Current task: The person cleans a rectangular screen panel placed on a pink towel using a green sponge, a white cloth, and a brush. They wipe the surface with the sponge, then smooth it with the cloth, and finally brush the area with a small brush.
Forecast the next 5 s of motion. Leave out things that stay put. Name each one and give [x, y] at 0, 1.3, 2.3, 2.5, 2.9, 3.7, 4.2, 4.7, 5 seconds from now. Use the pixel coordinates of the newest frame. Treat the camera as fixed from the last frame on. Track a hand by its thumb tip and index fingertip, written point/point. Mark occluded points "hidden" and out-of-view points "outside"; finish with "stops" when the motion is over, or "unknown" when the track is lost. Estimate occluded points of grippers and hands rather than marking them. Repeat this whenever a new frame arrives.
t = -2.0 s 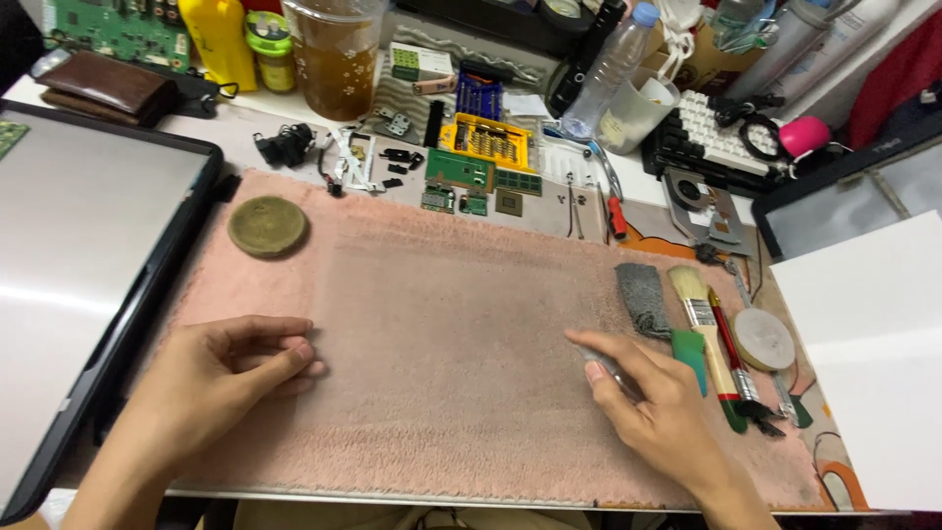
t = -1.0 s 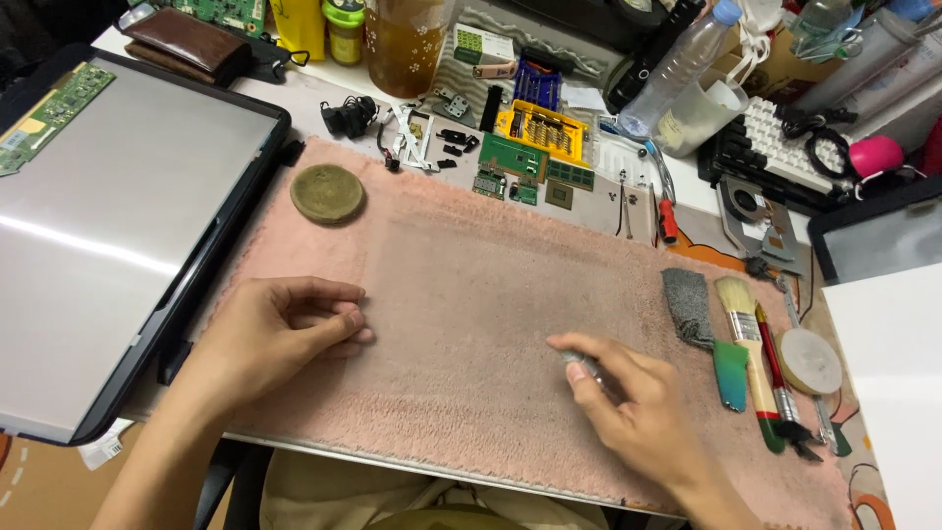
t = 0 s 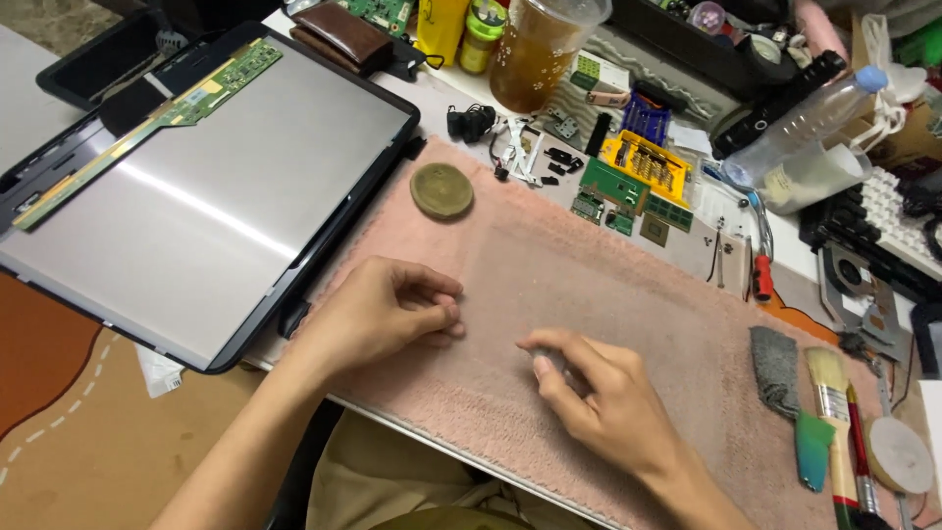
translucent plastic screen sheet: [592, 346] [602, 342] [604, 343] [602, 343] [574, 342] [576, 321] stops
small clear spray bottle: [556, 364] [824, 292] stops
red and yellow brush with black bristles: [860, 449] [860, 449] [860, 449] [860, 449] [860, 449] [915, 437] [685, 350] [541, 299] [502, 326]
left hand: [459, 315]/[465, 301] [433, 304]/[445, 277] [434, 308]/[448, 275] [433, 309]/[447, 276] [430, 306]/[443, 281] [438, 308]/[439, 270] [447, 274]/[445, 252] [440, 263]/[444, 253] [428, 254]/[437, 242]
right hand: [542, 361]/[525, 338] [864, 353]/[852, 333] [808, 420]/[785, 394] [801, 417]/[781, 392] [917, 432]/[905, 415] [866, 440]/[862, 427] [618, 355]/[617, 349] [500, 333]/[499, 323] [454, 356]/[449, 335]

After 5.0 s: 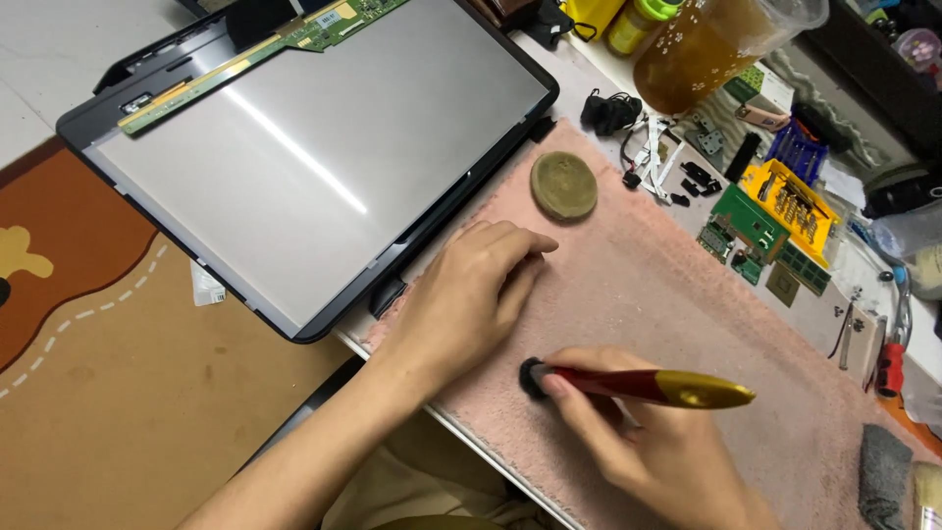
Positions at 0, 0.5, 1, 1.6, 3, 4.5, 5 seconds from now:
red and yellow brush with black bristles: [630, 384] [686, 220] [667, 325] [728, 246] [775, 288] [759, 492] [814, 314]
left hand: [542, 265]/[552, 251] [539, 261]/[551, 243] [538, 259]/[554, 248] [544, 265]/[563, 253] [508, 447]/[491, 386] [561, 299]/[574, 260] [558, 298]/[571, 265]
right hand: [552, 393]/[549, 366] [615, 243]/[610, 237] [578, 332]/[580, 319] [633, 265]/[632, 263] [676, 290]/[658, 287] [642, 451]/[642, 445] [708, 298]/[688, 307]

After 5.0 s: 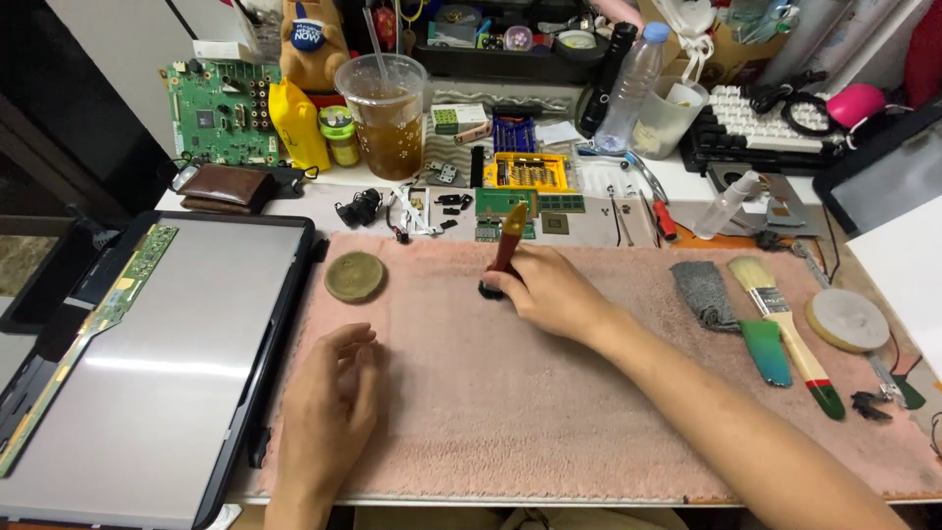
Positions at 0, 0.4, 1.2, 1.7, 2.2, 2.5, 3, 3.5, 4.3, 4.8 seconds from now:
red and yellow brush with black bristles: [505, 253] [543, 387] [552, 301] [560, 307] [565, 300] [607, 401] [578, 252] [633, 380] [666, 385] [624, 233]
left hand: [371, 358]/[366, 331] [370, 357]/[369, 330] [358, 356]/[361, 331] [376, 339]/[378, 321] stops
right hand: [486, 277]/[489, 289] [522, 408]/[521, 408] [529, 331]/[526, 340] [542, 338]/[536, 342] [549, 321]/[540, 325] [584, 418]/[578, 405] [560, 273]/[556, 274] [614, 397]/[600, 391] [639, 393]/[626, 392] [605, 259]/[597, 261]

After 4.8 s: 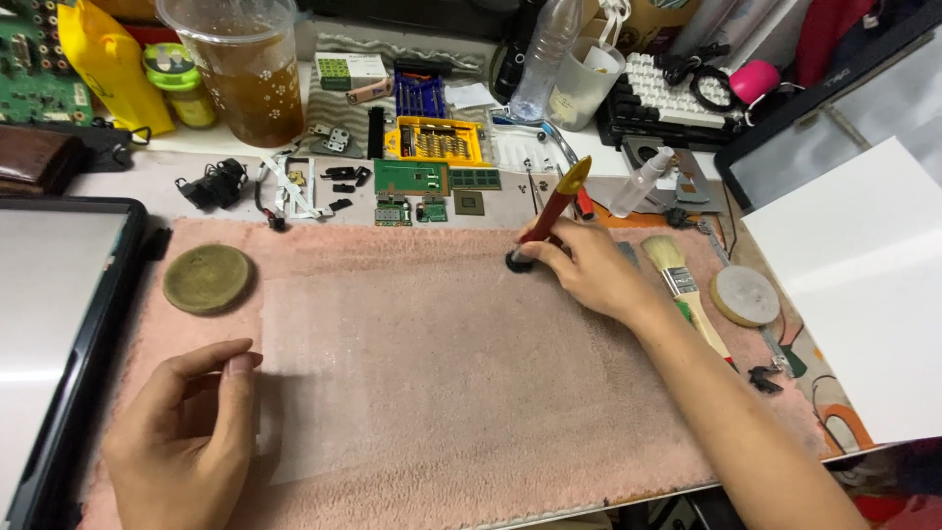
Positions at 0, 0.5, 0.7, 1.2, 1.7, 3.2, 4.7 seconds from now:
red and yellow brush with black bristles: [548, 216] [659, 377] [621, 281] [655, 214] [662, 216] [647, 221] [510, 226]
left hand: [238, 359]/[244, 347] [240, 355]/[241, 344] [243, 357]/[245, 346] [261, 380]/[247, 340] [262, 391]/[266, 349] [255, 398]/[279, 395] [253, 421]/[259, 438]
right hand: [527, 247]/[519, 248] [616, 393]/[596, 385] [590, 309]/[574, 305] [595, 213]/[591, 203] [612, 214]/[600, 207] [596, 223]/[589, 215] [469, 246]/[467, 250]

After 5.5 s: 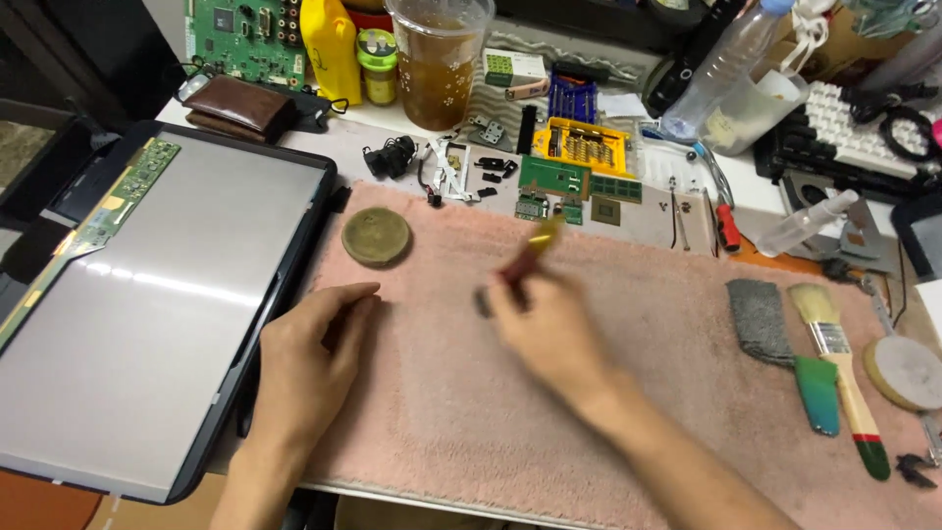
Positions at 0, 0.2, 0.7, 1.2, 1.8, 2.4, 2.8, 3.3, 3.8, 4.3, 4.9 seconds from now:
red and yellow brush with black bristles: [518, 266] [404, 301] [732, 253] [559, 276] [656, 271] [499, 309] [480, 323] [749, 293] [428, 369] [709, 313] [595, 346]
left hand: [369, 309]/[375, 290] [372, 318]/[386, 289] [369, 328]/[390, 290] [359, 331]/[394, 291] [353, 334]/[388, 290] [361, 333]/[389, 288] [354, 336]/[387, 283] [356, 338]/[383, 284] [365, 327]/[390, 288] [365, 326]/[391, 305] [366, 327]/[392, 305]
right hand: [487, 287]/[482, 310] [389, 319]/[394, 339] [673, 264]/[668, 263] [526, 293]/[518, 310] [611, 284]/[605, 284] [471, 328]/[467, 356] [452, 343]/[452, 381] [693, 301]/[687, 300] [409, 380]/[402, 393] [642, 322]/[642, 319] [540, 366]/[540, 360]

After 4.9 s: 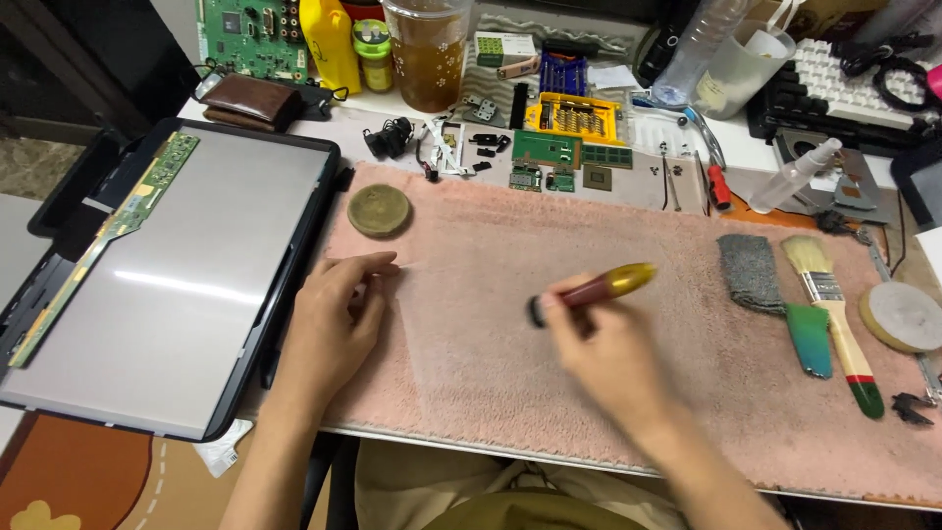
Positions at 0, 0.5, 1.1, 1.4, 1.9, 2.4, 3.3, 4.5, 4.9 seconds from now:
red and yellow brush with black bristles: [587, 293] [442, 327] [722, 272] [753, 272] [524, 313] [483, 322] [672, 295] [775, 292] [556, 331]
left hand: [377, 285]/[399, 265] [381, 286]/[396, 261] [383, 284]/[397, 268] [387, 287]/[397, 266] [402, 291]/[396, 262] [396, 291]/[395, 261] stops
right hand: [537, 313]/[537, 310] [413, 338]/[412, 347] [661, 287]/[661, 281] [695, 280]/[697, 277] [477, 336]/[478, 335] [446, 347]/[439, 358] [610, 311]/[607, 308] [714, 299]/[708, 303] [510, 353]/[505, 365]

